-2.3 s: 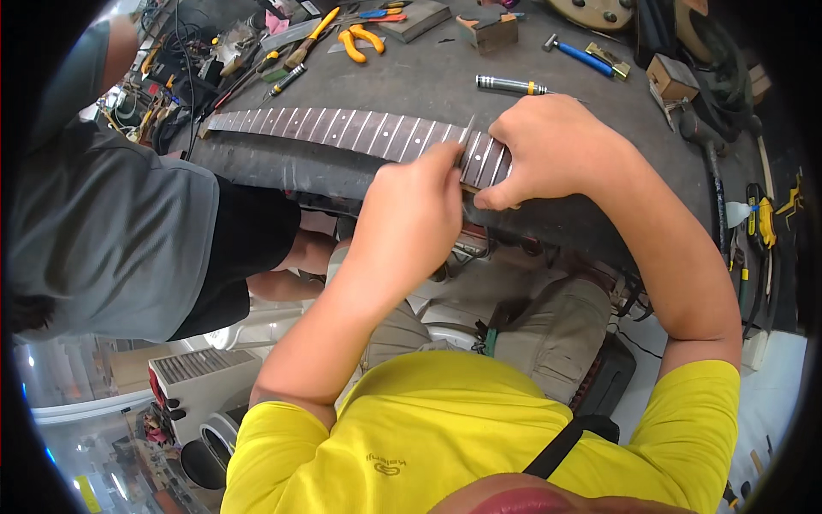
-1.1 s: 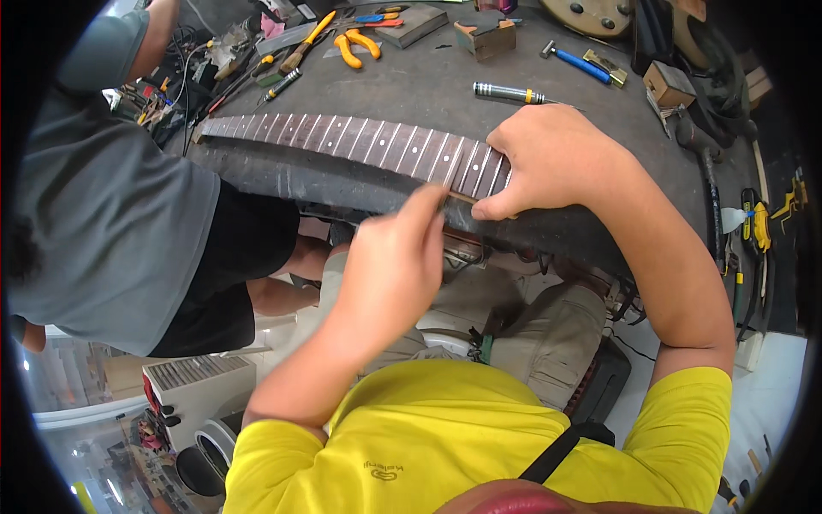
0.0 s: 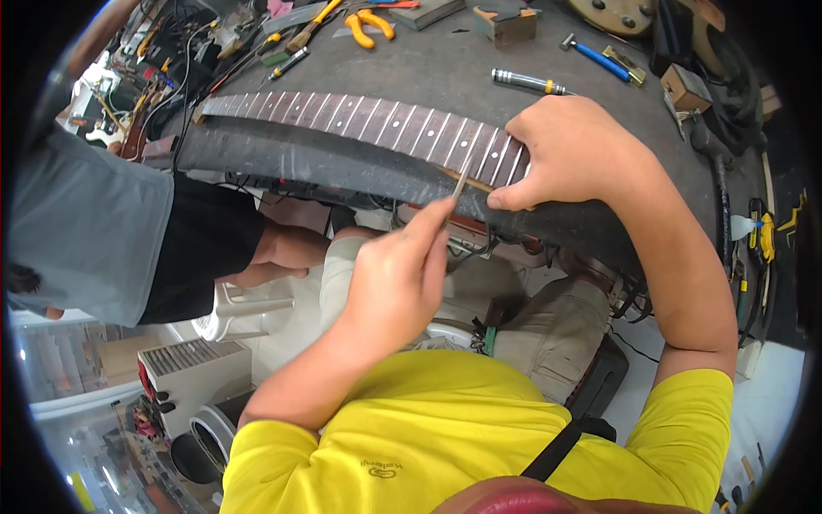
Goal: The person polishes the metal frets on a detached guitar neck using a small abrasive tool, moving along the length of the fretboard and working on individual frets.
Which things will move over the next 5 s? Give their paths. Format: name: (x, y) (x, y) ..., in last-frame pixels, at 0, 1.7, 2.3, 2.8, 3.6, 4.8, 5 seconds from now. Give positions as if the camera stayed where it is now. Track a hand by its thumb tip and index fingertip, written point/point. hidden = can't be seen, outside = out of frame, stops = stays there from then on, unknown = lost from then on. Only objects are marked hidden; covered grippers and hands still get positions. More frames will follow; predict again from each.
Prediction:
small metal fret file: (462, 180) (478, 139) (473, 142) (485, 131) (471, 165) (478, 107) (447, 183)
left hand: (441, 227)/(452, 193) (457, 178)/(466, 148) (460, 181)/(467, 154) (464, 171)/(472, 144) (452, 209)/(462, 174) (464, 145)/(471, 123) (426, 217)/(431, 179)

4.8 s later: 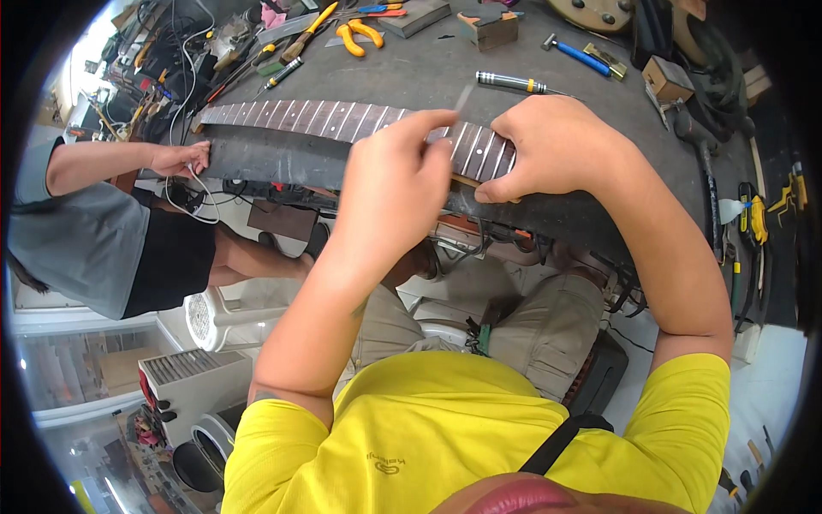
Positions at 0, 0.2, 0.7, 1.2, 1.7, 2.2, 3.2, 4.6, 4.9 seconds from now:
small metal fret file: (459, 107) (432, 181) (459, 170) (448, 185) (461, 160) (446, 193) (454, 187) (456, 165) (460, 162)
left hand: (446, 143)/(453, 122) (413, 214)/(417, 177) (439, 221)/(446, 186) (432, 231)/(438, 194) (442, 212)/(450, 177) (431, 233)/(440, 197) (440, 221)/(447, 192) (442, 198)/(450, 170) (440, 198)/(451, 172)

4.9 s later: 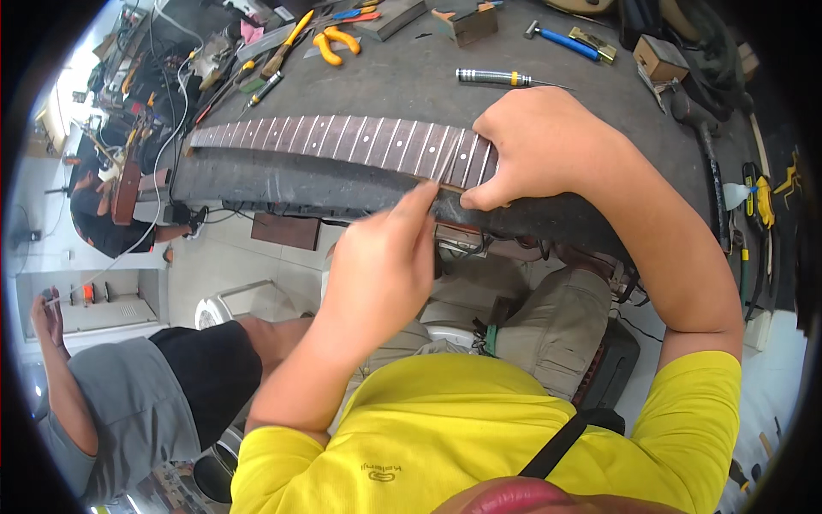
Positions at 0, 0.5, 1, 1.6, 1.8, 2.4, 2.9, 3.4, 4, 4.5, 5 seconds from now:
small metal fret file: (444, 167) (443, 142) (454, 138) (453, 132) (438, 192) (455, 141) (451, 170) (435, 190) (435, 201) (439, 170) (454, 141)
left hand: (427, 207)/(437, 178) (423, 189)/(431, 160) (429, 188)/(438, 158) (430, 182)/(438, 153) (424, 233)/(429, 204) (434, 199)/(437, 167) (431, 218)/(440, 184) (419, 234)/(425, 200) (422, 246)/(426, 212) (426, 215)/(431, 187) (437, 192)/(442, 171)

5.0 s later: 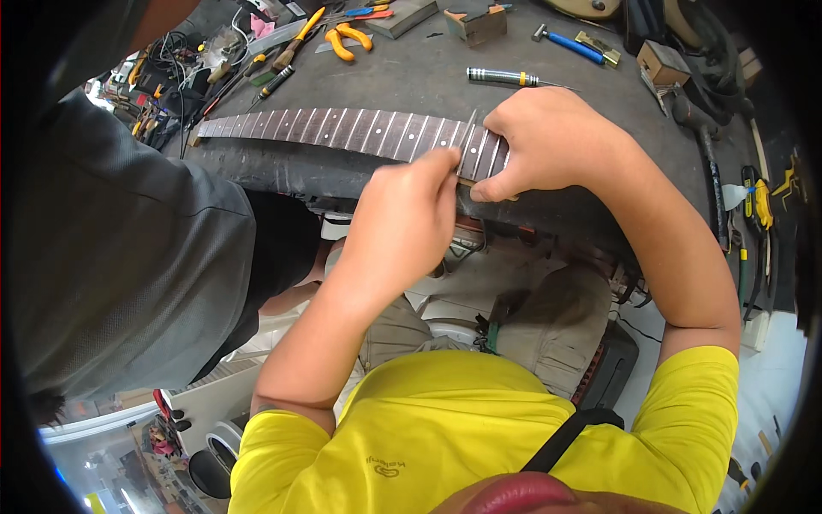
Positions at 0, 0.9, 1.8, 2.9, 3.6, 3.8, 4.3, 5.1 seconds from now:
small metal fret file: (465, 136) (462, 186) (481, 142) (479, 136) (480, 134) (471, 143) (477, 143) (463, 192)
left hand: (448, 184)/(453, 165) (443, 232)/(452, 196) (453, 207)/(468, 160) (457, 193)/(469, 159) (458, 181)/(467, 149) (452, 188)/(463, 157) (459, 190)/(465, 159) (443, 234)/(456, 196)
right hand: (489, 189)/(522, 148) (488, 193)/(543, 165) (492, 191)/(543, 170) (490, 191)/(542, 164) (493, 193)/(544, 165) stops

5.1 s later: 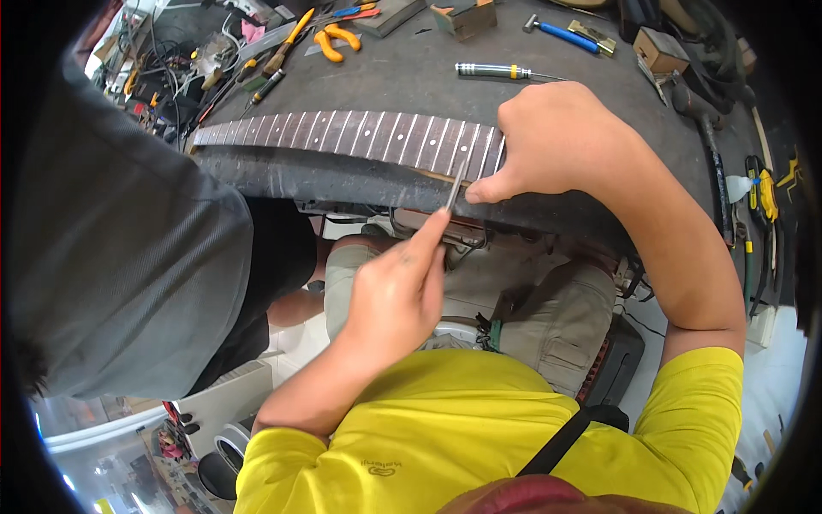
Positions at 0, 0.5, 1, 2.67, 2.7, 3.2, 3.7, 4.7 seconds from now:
small metal fret file: (455, 191) (454, 168) (462, 167) (461, 194) (460, 191) (451, 185) (451, 152) (462, 125)
left hand: (436, 236)/(447, 196) (434, 224)/(445, 186) (439, 220)/(450, 182) (440, 240)/(448, 203) (439, 239)/(447, 201) (439, 234)/(449, 200) (441, 209)/(449, 179) (448, 175)/(458, 151)

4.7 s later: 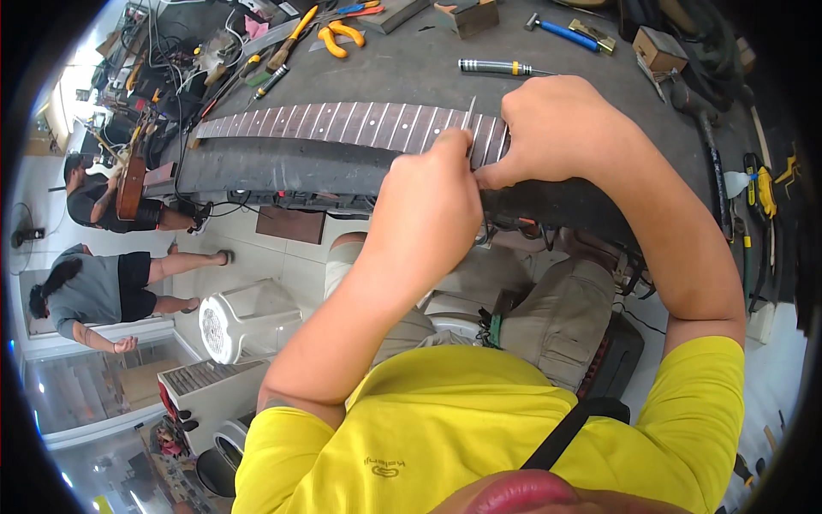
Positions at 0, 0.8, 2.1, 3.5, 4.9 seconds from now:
small metal fret file: (467, 121) (458, 154) (468, 129) (441, 211) (453, 177)
left hand: (454, 168)/(463, 145) (450, 191)/(456, 166) (452, 187)/(461, 159) (426, 265)/(431, 231) (440, 219)/(447, 185)

